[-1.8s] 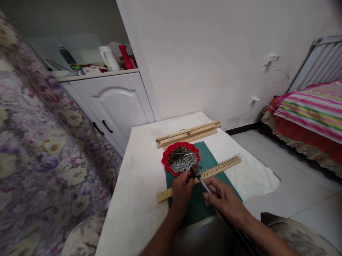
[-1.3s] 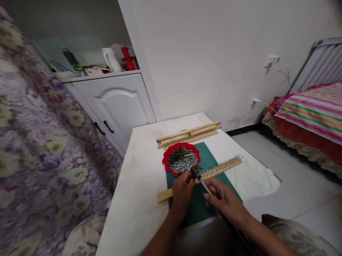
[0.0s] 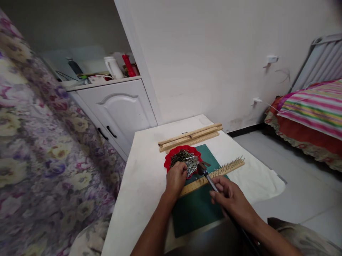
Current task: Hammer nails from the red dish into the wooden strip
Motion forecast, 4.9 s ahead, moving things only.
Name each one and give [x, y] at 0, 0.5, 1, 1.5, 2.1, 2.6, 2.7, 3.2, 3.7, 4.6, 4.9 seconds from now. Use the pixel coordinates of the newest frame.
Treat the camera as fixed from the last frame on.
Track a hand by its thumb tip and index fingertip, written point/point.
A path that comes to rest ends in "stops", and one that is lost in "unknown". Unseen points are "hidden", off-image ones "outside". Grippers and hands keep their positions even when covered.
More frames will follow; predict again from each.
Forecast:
claw hammer with black handle: [220, 197] [220, 196] [222, 194] [220, 198] [224, 195] [223, 197] [223, 200] [220, 206] [219, 201] stops
metal nail: hidden [186, 169] [206, 183] [201, 191] [196, 181] [198, 182] [198, 182] [198, 184] [197, 184] hidden hidden
left hand: [184, 172]/[187, 172] [186, 169]/[187, 170] [201, 181]/[199, 182] [200, 194]/[202, 196] [196, 183]/[197, 185] [196, 184]/[198, 185] [196, 185]/[199, 185] [196, 186]/[198, 186] [195, 188]/[197, 188] [174, 168]/[175, 171] [172, 171]/[174, 174]
right hand: [210, 192]/[210, 189] [209, 190]/[210, 187] [212, 181]/[212, 180] [211, 190]/[210, 187] [215, 187]/[215, 184] [213, 192]/[213, 189] [213, 195]/[212, 193] [210, 202]/[210, 202] [211, 199]/[210, 197] stops

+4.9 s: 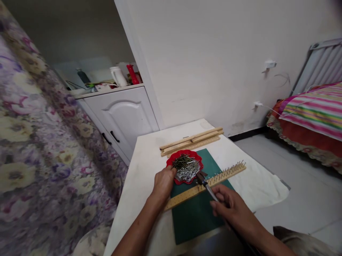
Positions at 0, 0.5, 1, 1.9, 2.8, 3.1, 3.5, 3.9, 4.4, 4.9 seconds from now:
claw hammer with black handle: [220, 204] [219, 201] [219, 204] [221, 201] [214, 208] [213, 211] [216, 204] [216, 204] [216, 204] [216, 200]
metal nail: [176, 169] [203, 196] [202, 197] [194, 185] [193, 188] [194, 188] hidden hidden hidden hidden
left hand: [174, 175]/[176, 178] [200, 199]/[202, 205] [202, 198]/[201, 198] [193, 187]/[195, 188] [193, 188]/[195, 191] [192, 188]/[195, 190] [182, 182]/[185, 181] [180, 178]/[181, 182] [180, 175]/[177, 178] [190, 184]/[192, 186]
right hand: [212, 203]/[212, 202] [207, 194]/[209, 190] [207, 196]/[209, 192] [211, 193]/[211, 191] [205, 205]/[205, 203] [205, 208]/[204, 206] [207, 201]/[208, 199] [207, 201]/[208, 200] [206, 201]/[207, 200] [204, 195]/[206, 191]

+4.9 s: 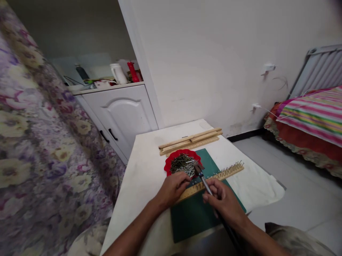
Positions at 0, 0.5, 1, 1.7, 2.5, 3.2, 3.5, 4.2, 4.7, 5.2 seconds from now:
claw hammer with black handle: [214, 199] [217, 199] [216, 199] [223, 198] [218, 209] [217, 208] stops
metal nail: [191, 180] [203, 194] [200, 194] [193, 188] [195, 190] [195, 190] hidden hidden hidden hidden
metal nail: hidden hidden hidden hidden hidden hidden hidden hidden [197, 195] [202, 203]
left hand: [189, 183]/[191, 185] [200, 199]/[202, 202] [200, 197]/[198, 195] [193, 190]/[195, 192] [193, 190]/[196, 193] [193, 192]/[196, 193] [175, 180]/[178, 181] [174, 174]/[174, 179] [189, 192]/[192, 196] [202, 204]/[200, 205]
right hand: [203, 194]/[205, 190] [203, 191]/[206, 184] [205, 192]/[207, 186] [211, 189]/[212, 186] [208, 204]/[209, 203] [207, 205]/[207, 202] [208, 200]/[210, 199] [208, 202]/[209, 201] [206, 199]/[206, 194] [205, 203]/[206, 196]

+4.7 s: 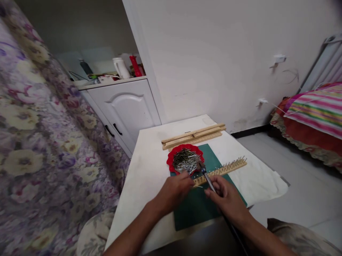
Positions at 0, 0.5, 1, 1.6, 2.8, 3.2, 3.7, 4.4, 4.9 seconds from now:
claw hammer with black handle: [217, 196] [216, 198] [219, 194] [219, 195] [209, 202] [214, 198] [213, 197] [212, 195] [206, 192]
metal nail: [198, 187] [202, 194] [190, 180] [193, 180] [191, 182] hidden hidden hidden hidden
left hand: [190, 185]/[193, 188] [202, 195]/[201, 197] [188, 180]/[190, 182] [191, 181]/[193, 183] [190, 181]/[192, 184] [179, 176]/[182, 176] [175, 169]/[176, 171] [177, 168]/[177, 172] [187, 186]/[189, 189]
right hand: [206, 191]/[207, 186] [206, 195]/[206, 189] [209, 188]/[210, 185] [209, 189]/[211, 188] [201, 197]/[202, 195] [206, 195]/[206, 194] [205, 194]/[205, 192] [201, 188]/[202, 185] [194, 183]/[197, 179]

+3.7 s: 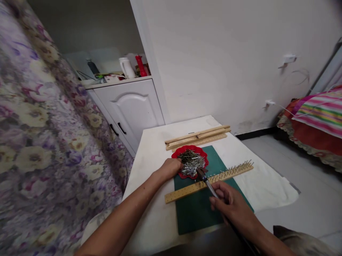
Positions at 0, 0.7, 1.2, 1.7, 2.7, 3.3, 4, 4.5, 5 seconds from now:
claw hammer with black handle: [220, 201] [218, 199] [212, 196] [212, 198] [223, 201] [219, 210] [224, 198] [222, 200] [221, 198]
left hand: [179, 170]/[180, 173] [182, 169]/[181, 173] [192, 189]/[193, 192] [192, 186]/[191, 186] [197, 187]/[198, 188] [194, 189]/[197, 192] [182, 180]/[185, 179] [180, 170]/[180, 172] [181, 170]/[181, 174]
right hand: [211, 198]/[210, 196] [207, 192]/[208, 189] [200, 186]/[202, 182] [200, 186]/[203, 183] [213, 193]/[213, 191] [210, 207]/[210, 205] [215, 193]/[215, 190] [212, 193]/[212, 191] [212, 193]/[212, 191]

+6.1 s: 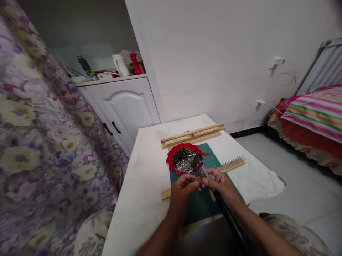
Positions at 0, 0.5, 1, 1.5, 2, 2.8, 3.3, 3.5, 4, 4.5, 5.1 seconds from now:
claw hammer with black handle: [214, 189] [216, 191] [217, 191] [211, 198] [207, 200] [210, 199] [207, 199] [211, 194] [214, 189] stops
metal nail: [197, 181] [183, 178] [188, 179] [189, 180] [187, 181] [188, 180] [187, 181] hidden hidden hidden hidden
left hand: [198, 182]/[197, 181] [183, 180]/[184, 180] [187, 180]/[189, 182] [187, 181]/[189, 183] [186, 183]/[187, 186] [187, 182]/[188, 183] [186, 183]/[187, 185] [182, 181]/[185, 181] [177, 162]/[180, 162] [179, 162]/[180, 164] [179, 172]/[181, 172]
right hand: [203, 179]/[203, 176] [205, 178]/[206, 177] [206, 180]/[207, 178] [201, 190]/[202, 188] [197, 195]/[198, 193] [201, 193]/[201, 190] [198, 194]/[199, 192] [203, 188]/[203, 186] [205, 184]/[206, 183] [204, 183]/[206, 183] [204, 181]/[206, 180]

